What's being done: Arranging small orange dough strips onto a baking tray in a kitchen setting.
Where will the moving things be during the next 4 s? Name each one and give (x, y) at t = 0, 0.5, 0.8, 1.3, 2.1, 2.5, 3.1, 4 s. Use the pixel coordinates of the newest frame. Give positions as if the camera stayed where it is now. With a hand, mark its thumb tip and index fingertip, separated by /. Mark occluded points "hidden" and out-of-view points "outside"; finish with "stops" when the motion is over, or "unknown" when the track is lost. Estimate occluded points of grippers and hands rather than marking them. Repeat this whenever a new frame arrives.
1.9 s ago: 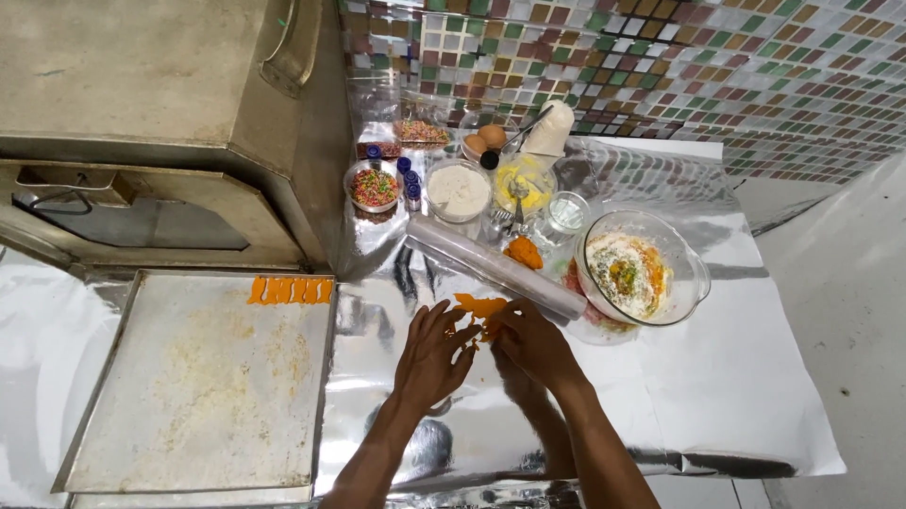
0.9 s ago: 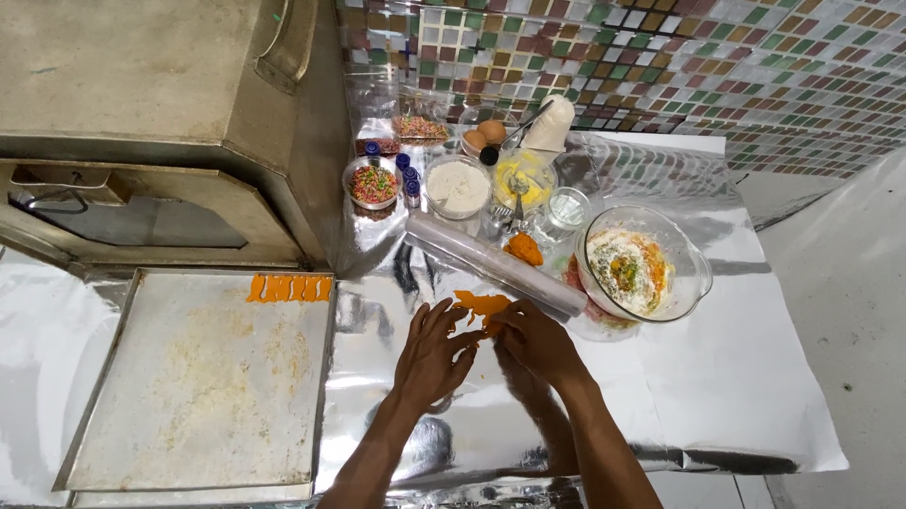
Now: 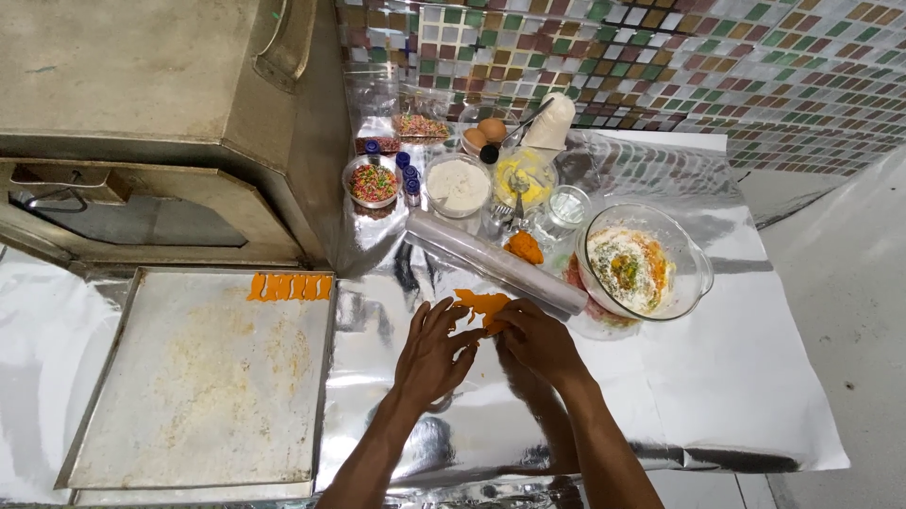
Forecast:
left hand: (472, 348)/(482, 333) (471, 345)/(476, 324) (471, 347)/(480, 317) (475, 353)/(494, 327) (476, 350)/(492, 328) (476, 351)/(489, 327) (475, 349)/(489, 325) (472, 345)/(481, 310)

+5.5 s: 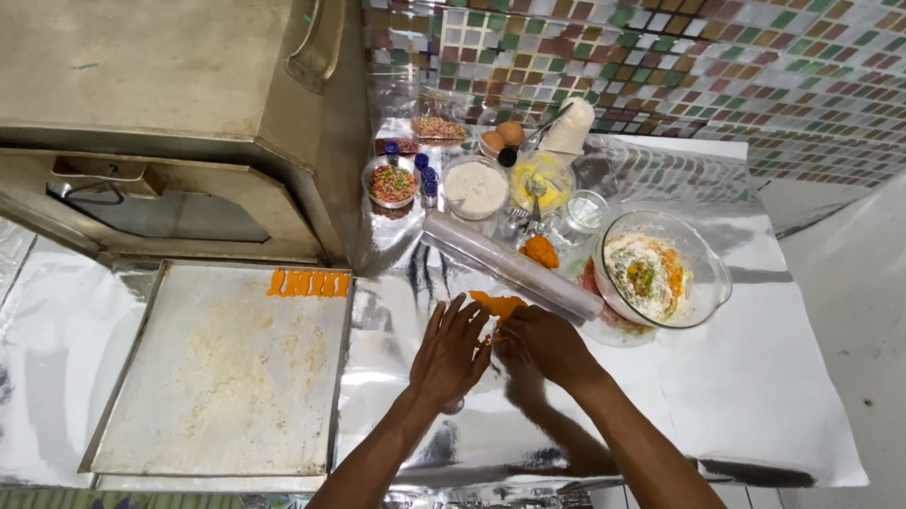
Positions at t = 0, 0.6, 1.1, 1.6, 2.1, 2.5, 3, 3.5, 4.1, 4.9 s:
small metal cookie cutter: hidden hidden (513, 328) (504, 346) (508, 342) (511, 339) (514, 335) (508, 333) (513, 332) (498, 337)
right hand: (511, 342)/(502, 328) (513, 343)/(508, 326) (512, 341)/(511, 317) (513, 351)/(514, 338) (501, 332)/(518, 332) (499, 338)/(522, 335) (521, 322)/(528, 324) (514, 329)/(514, 327) (519, 327)/(519, 317) (501, 334)/(502, 326)

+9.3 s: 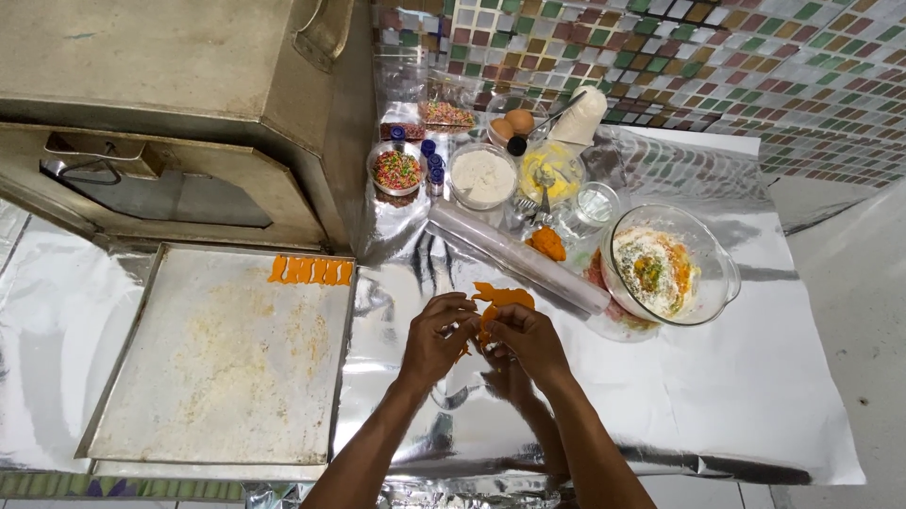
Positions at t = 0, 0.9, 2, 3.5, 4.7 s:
small metal cookie cutter: (488, 329) (485, 332) (491, 332) (495, 332) (541, 346)
small orange dough cut-out: (484, 329) (480, 329) (484, 328) (469, 311) (464, 311)
left hand: (475, 325)/(479, 314) (464, 313)/(468, 309) (477, 332)/(481, 319) (462, 315)/(461, 311) (460, 312)/(462, 301)
right hand: (492, 324)/(488, 322) (490, 325)/(485, 325) (499, 317)/(489, 324) (507, 318)/(504, 310) (480, 326)/(487, 305)

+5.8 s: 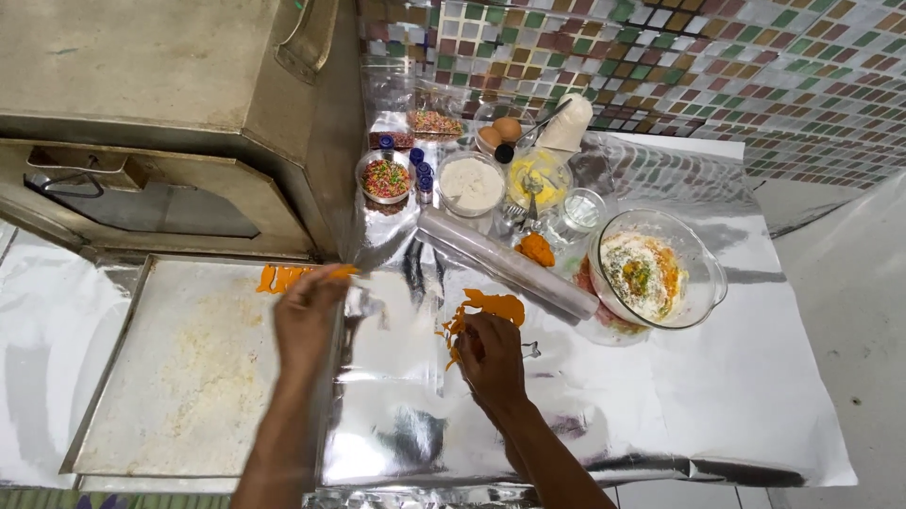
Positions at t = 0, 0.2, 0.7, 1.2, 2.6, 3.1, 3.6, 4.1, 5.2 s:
small orange dough cut-out: (343, 271) (273, 265) (254, 273) stops
left hand: (334, 282)/(336, 268) (265, 277)/(270, 267) (241, 275)/(241, 273) (235, 278)/(238, 276) (259, 287)/(265, 270) (239, 290)/(247, 267) (229, 309)/(245, 282) (299, 309)/(278, 276) (322, 302)/(257, 282)

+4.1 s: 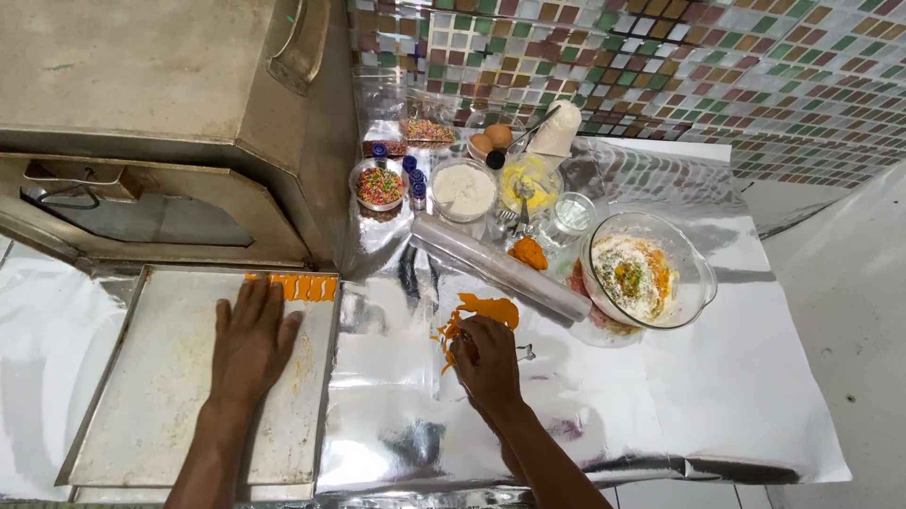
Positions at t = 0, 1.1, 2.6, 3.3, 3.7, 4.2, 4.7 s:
left hand: (295, 318)/(274, 285) (318, 310)/(253, 291) (480, 342)/(482, 321) stops
right hand: (458, 343)/(461, 324) (458, 345)/(462, 324) (525, 360)/(519, 339) (511, 321)/(506, 309) (508, 319)/(503, 307) (508, 319)/(502, 307) (507, 320)/(501, 315)

